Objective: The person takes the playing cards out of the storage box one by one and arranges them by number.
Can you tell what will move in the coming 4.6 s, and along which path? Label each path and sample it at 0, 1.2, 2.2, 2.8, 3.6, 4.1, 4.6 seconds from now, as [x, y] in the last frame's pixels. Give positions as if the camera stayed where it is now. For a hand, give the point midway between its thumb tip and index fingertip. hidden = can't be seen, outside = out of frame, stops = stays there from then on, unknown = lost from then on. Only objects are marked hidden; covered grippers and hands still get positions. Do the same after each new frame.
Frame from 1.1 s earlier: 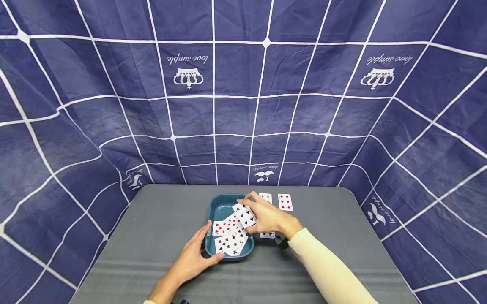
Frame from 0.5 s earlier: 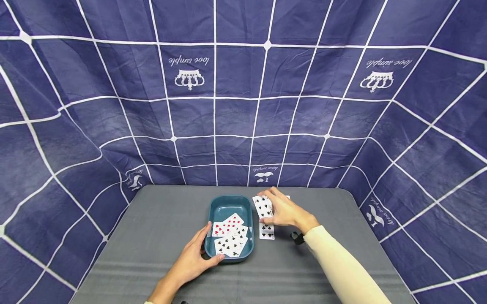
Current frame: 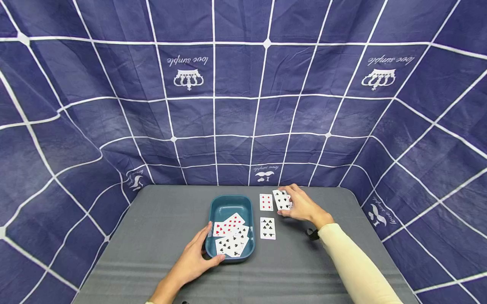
six of spades card: [282, 200] [302, 201] stops
right hand: [277, 203] [299, 205] [301, 206] [302, 206] [296, 203] [283, 200] [263, 205]

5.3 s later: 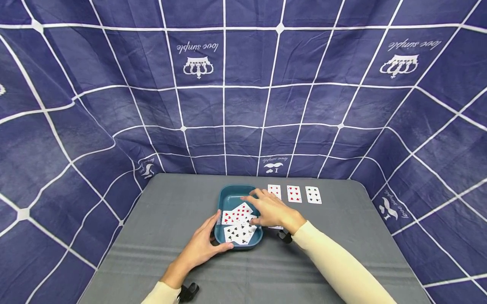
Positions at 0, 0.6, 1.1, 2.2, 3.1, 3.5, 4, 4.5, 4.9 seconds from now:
seven of spades card: [237, 235] [237, 235] [236, 235] [234, 229] [237, 214] [242, 209] [250, 206] [262, 202] [272, 203]
right hand: [242, 213] [228, 235] [226, 241] [225, 234] [228, 217] [232, 212] [242, 209] [254, 208] [264, 208]

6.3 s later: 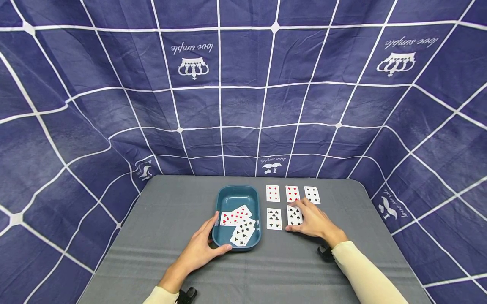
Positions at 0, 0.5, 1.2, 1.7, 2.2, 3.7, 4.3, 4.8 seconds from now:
right hand: [287, 220] [288, 223] [288, 224] [287, 224] [286, 222] [241, 212] [226, 214] [225, 221]

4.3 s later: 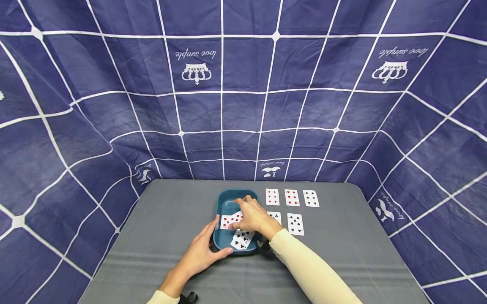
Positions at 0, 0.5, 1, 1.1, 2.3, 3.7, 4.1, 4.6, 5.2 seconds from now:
eight of diamonds card: [238, 217] [238, 217] [235, 218] [235, 218] [231, 218] [268, 232] [273, 240] [274, 246] [275, 254]
right hand: [227, 217] [226, 224] [223, 224] [224, 225] [224, 227] [264, 238] [271, 250] [274, 256] [274, 265]

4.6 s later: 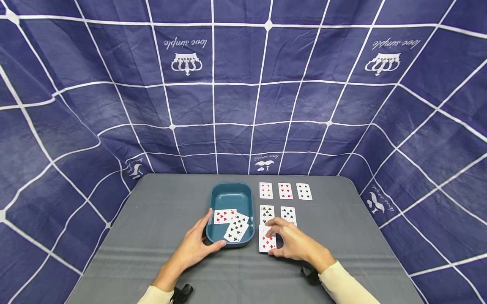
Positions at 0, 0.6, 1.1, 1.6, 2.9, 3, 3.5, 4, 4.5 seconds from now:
eight of diamonds card: [267, 239] [268, 247] stops
right hand: [267, 249] [267, 258] [267, 258] [267, 258] [230, 217] [227, 216] [218, 215] [217, 220] [218, 222]

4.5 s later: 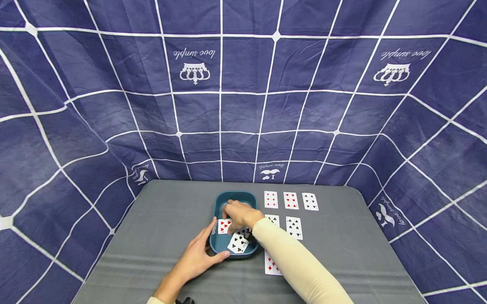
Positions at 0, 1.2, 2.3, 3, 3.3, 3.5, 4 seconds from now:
seven of hearts card: [228, 226] [230, 214] [242, 203] [255, 206] [262, 210] [268, 214] [277, 222]
right hand: [223, 231] [226, 208] [237, 204] [250, 207] [258, 212] [264, 215] [274, 223]

